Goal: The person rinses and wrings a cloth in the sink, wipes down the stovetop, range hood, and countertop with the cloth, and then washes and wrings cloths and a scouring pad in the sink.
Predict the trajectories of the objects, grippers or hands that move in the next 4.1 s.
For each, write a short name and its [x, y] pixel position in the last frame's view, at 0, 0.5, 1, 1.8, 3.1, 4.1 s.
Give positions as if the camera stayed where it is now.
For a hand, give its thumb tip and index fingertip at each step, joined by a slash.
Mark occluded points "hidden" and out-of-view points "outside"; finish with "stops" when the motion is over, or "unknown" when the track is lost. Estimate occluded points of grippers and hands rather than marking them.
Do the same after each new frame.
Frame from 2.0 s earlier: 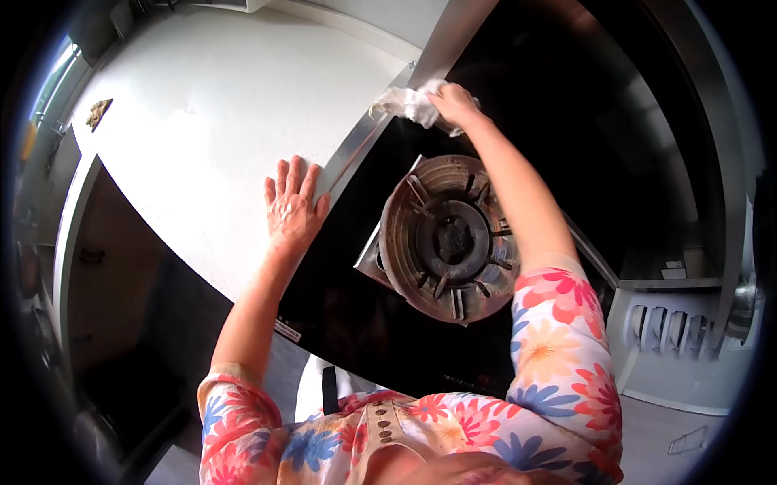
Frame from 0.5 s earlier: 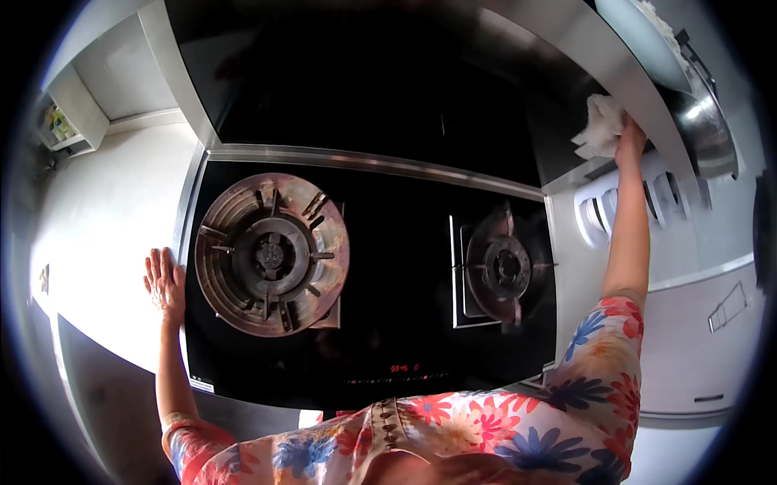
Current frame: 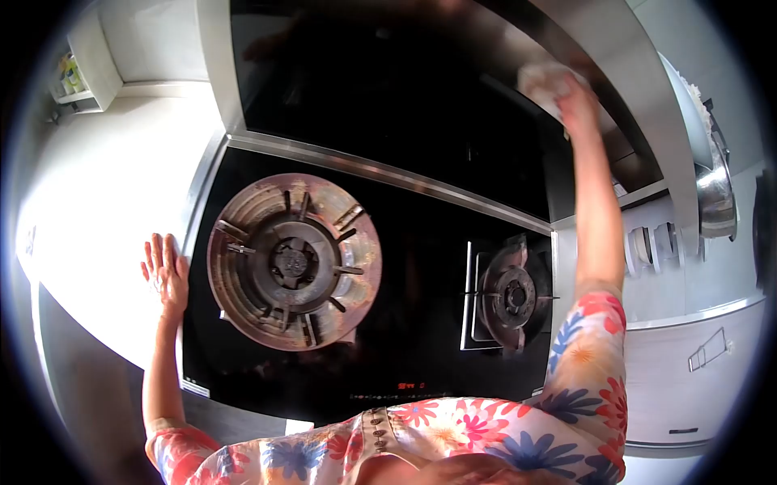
white cloth: [543, 85] [561, 100] [576, 113] hidden [423, 265] [615, 187]
right hand: [570, 70]/[565, 70] [292, 11]/[300, 11] [594, 103]/[589, 102] [430, 53]/[425, 64] [462, 244]/[447, 223] [644, 204]/[633, 192]

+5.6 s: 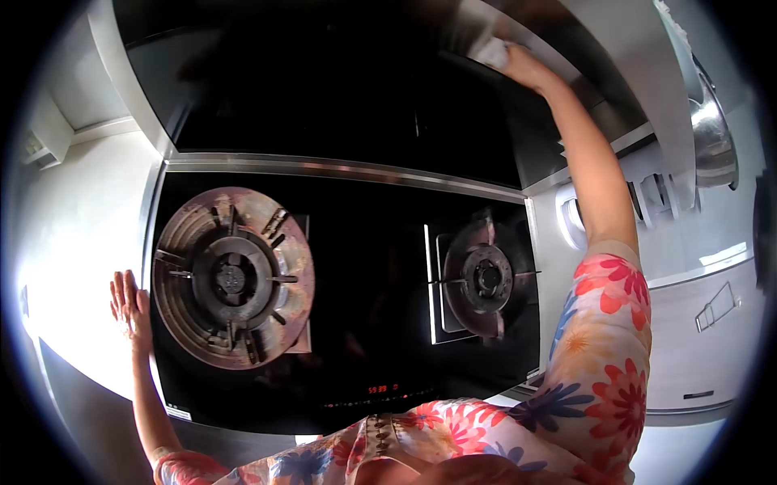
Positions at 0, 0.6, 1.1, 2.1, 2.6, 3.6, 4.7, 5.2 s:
white cloth: [489, 51] [576, 105] outside [403, 10] [701, 230] hidden hidden hidden
right hand: [482, 68]/[487, 52] [571, 109]/[575, 109] outside outside [701, 207]/[695, 202] unknown

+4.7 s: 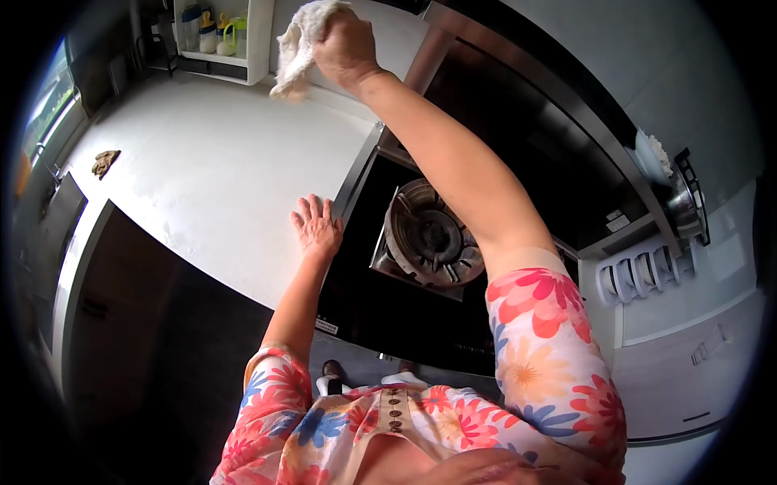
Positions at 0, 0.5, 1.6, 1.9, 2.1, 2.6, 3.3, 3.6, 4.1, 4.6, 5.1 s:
white cloth: [301, 44] [507, 55] [610, 188] [607, 176] [553, 123] [531, 157] [497, 205] [414, 146] [273, 197] [272, 284] [174, 226]
left hand: [337, 220]/[325, 200] [337, 220]/[324, 200] [338, 218]/[329, 199] [337, 218]/[329, 198] [337, 217]/[330, 198] [341, 216]/[331, 198] [339, 217]/[329, 199] [336, 218]/[326, 198] [282, 266]/[286, 251] [198, 293]/[198, 284] [152, 283]/[154, 276]
right hand: [310, 31]/[306, 22] [528, 35]/[529, 32] [633, 191]/[628, 185] [620, 173]/[617, 170] [563, 121]/[558, 118] [510, 74]/[508, 71] [498, 190]/[497, 192] [423, 133]/[418, 135] [311, 171]/[317, 160] [258, 308]/[246, 266] [161, 244]/[155, 210]

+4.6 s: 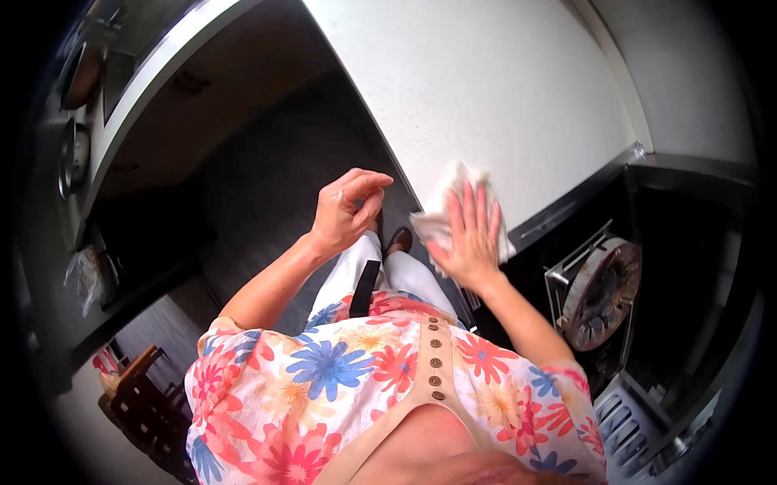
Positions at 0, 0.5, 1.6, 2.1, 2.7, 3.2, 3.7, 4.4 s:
white cloth: [459, 221] [375, 59] outside outside outside outside outside outside
left hand: [378, 193]/[388, 183] [304, 120]/[311, 112] outside outside outside outside outside outside
right hand: [432, 244]/[455, 192] [344, 72]/[361, 27] outside outside outside stops

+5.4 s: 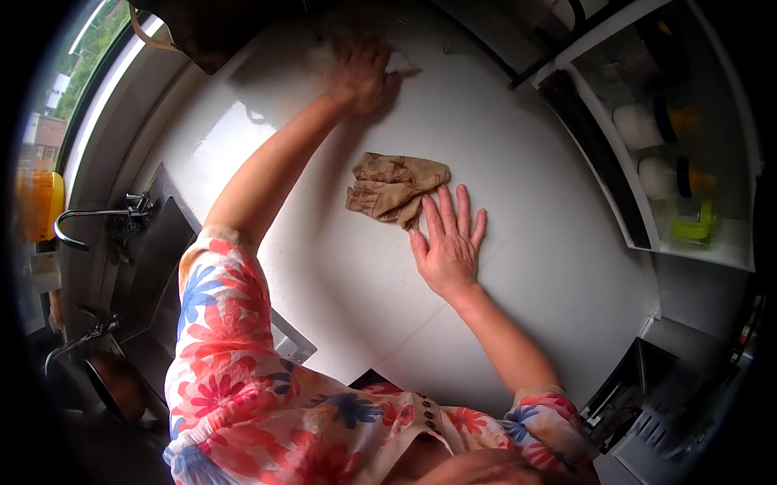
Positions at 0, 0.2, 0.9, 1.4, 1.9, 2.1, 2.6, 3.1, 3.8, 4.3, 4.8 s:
white cloth: [361, 58] [429, 94] [350, 219] [296, 317] [220, 428] [199, 433] [195, 369] [206, 349] [183, 348] stops
left hand: [402, 75]/[393, 46] [484, 126]/[483, 94] [196, 142]/[174, 127] [328, 346]/[307, 321] [227, 425]/[218, 417] [207, 428]/[204, 424] [169, 370]/[183, 363] [191, 354]/[194, 347] [167, 357]/[178, 351] stops
right hand: [416, 233]/[429, 200] [415, 233]/[429, 200] [413, 226]/[426, 194] [415, 222]/[428, 188] [419, 208]/[433, 172] [432, 191]/[443, 159] [202, 355]/[202, 343] [195, 334]/[202, 325] [175, 339]/[178, 330] [172, 318]/[176, 308] [170, 328]/[177, 319]

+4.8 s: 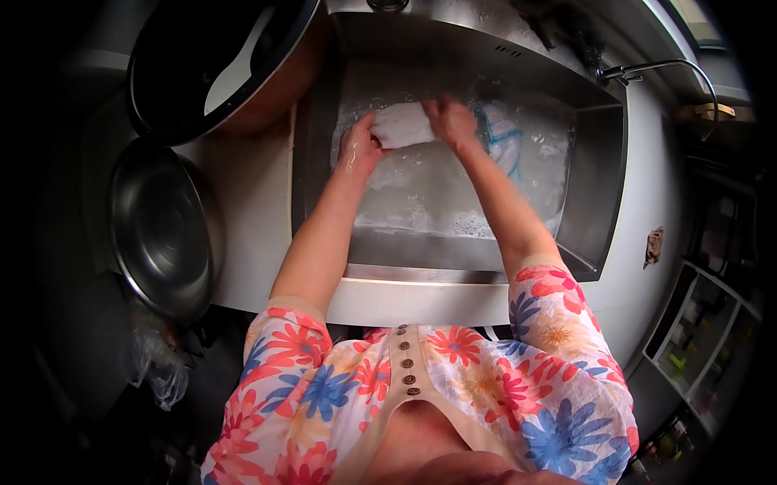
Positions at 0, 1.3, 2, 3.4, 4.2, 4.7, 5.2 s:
white cloth: [403, 125] [429, 158] [435, 145] [511, 182] [626, 271] [633, 132] [636, 165]
left hand: [371, 113]/[384, 117] [418, 123]/[446, 134] [454, 169]/[446, 166] [528, 187]/[505, 176] [597, 241]/[597, 225] [452, 254]/[453, 244] [575, 94]/[589, 87]
right hand: [425, 100]/[435, 103] [430, 128]/[423, 130] [431, 119]/[426, 115] [537, 189]/[526, 184] [616, 273]/[633, 258] [621, 126]/[632, 107] [612, 172]/[631, 147]

